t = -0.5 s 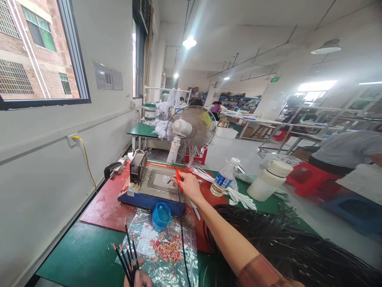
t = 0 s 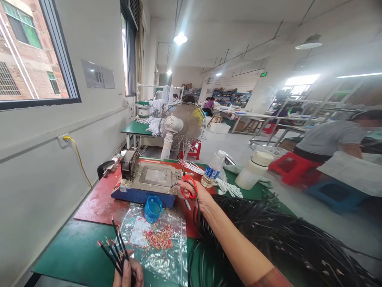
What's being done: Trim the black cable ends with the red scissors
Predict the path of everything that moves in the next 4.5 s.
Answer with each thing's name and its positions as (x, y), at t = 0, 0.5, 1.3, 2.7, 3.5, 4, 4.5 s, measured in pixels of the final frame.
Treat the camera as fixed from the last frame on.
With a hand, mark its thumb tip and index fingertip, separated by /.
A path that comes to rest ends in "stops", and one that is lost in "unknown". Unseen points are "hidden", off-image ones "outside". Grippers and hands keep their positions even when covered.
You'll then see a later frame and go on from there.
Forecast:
red scissors: (190, 190) (261, 228) (148, 281) outside outside hidden hidden
bunch of black cables: hidden (93, 262) outside (141, 272) outside outside (124, 265)
right hand: (178, 178)/(182, 186) (248, 224)/(257, 232) (141, 282)/(146, 286) outside outside unknown

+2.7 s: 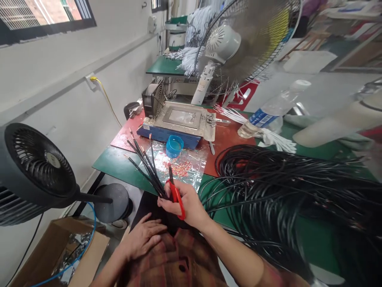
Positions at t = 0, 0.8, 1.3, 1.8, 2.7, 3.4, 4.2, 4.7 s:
red scissors: (175, 194) (171, 218) hidden hidden (185, 187) (188, 184) (185, 169) (184, 181)
bunch of black cables: (155, 180) (150, 199) (136, 184) (143, 174) (153, 172) (159, 169) (160, 170) (156, 169)
left hand: (156, 233)/(165, 223) (144, 205)/(144, 181) (145, 190)/(146, 182) (157, 173)/(158, 179) (169, 171)/(169, 173) (175, 168)/(172, 172) (174, 172)/(173, 175) (170, 170)/(169, 176)
right hand: (159, 202)/(169, 200) (156, 225)/(166, 223) unknown

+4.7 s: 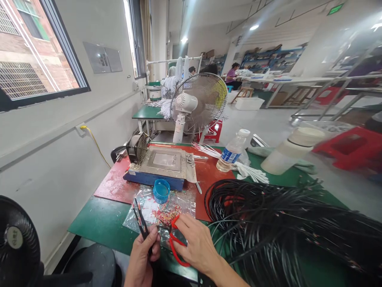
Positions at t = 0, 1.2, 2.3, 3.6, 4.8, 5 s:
red scissors: (175, 240) (176, 226) (173, 232) stops
left hand: (158, 227)/(158, 235) (164, 233)/(164, 232) (162, 232)/(165, 239) (160, 230)/(163, 234) (160, 233)/(162, 238) (161, 233)/(163, 237)
right hand: (171, 237)/(175, 233) (165, 223)/(171, 233) (163, 221)/(166, 240) (164, 220)/(166, 237) (165, 226)/(167, 241) (164, 224)/(166, 239)

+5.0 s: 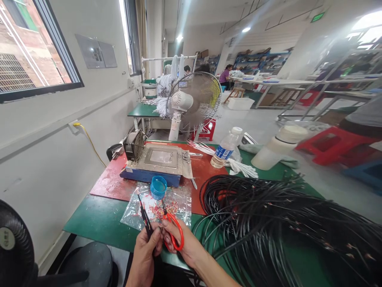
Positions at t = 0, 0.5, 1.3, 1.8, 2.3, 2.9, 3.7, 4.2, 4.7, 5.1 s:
red scissors: (171, 226) (170, 227) (170, 229) (170, 228) (170, 230) (168, 232) (158, 254) (159, 259) (158, 266) (159, 265)
bunch of black cables: (147, 225) (146, 225) (145, 225) (146, 226) (144, 227) (144, 227) (141, 233) (139, 230) stops
left hand: (159, 227)/(161, 231) (158, 228)/(162, 230) (156, 226)/(159, 228) (159, 229)/(161, 227) (158, 228)/(159, 227) (157, 228)/(158, 226) (154, 230)/(152, 228) (153, 229)/(154, 231) (149, 223)/(150, 240) (150, 225)/(149, 241)
right hand: (162, 219)/(164, 233) (162, 218)/(163, 233) (160, 223)/(163, 236) (160, 219)/(163, 235) (161, 221)/(163, 238) (158, 225)/(162, 239) (156, 250)/(152, 246) (158, 260)/(160, 257) (157, 266)/(158, 264) (158, 266)/(159, 264)

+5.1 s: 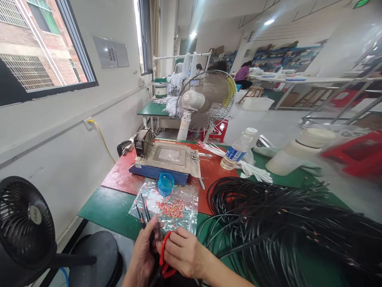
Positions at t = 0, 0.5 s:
red scissors: (165, 254) (184, 215)
single black cable: (159, 229) (181, 225)
left hand: (157, 217)/(156, 232) (155, 216)/(160, 225)
right hand: (163, 253)/(164, 252) (174, 207)/(171, 208)

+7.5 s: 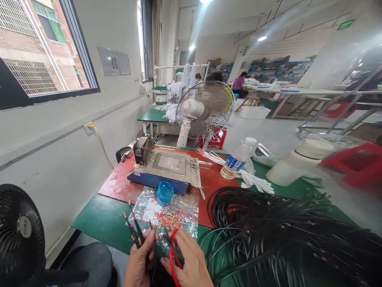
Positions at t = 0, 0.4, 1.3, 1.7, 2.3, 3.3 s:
red scissors: (173, 254) (176, 257) (176, 260) (201, 232) (172, 270) (172, 269)
left hand: (156, 231)/(158, 229) (161, 237)/(160, 228) (160, 238)/(159, 229) (158, 241)/(157, 233) stops
right hand: (164, 255)/(166, 244) (168, 251)/(165, 269) (170, 242)/(161, 269) (189, 222)/(183, 235) (164, 255)/(162, 280) (165, 254)/(162, 280)

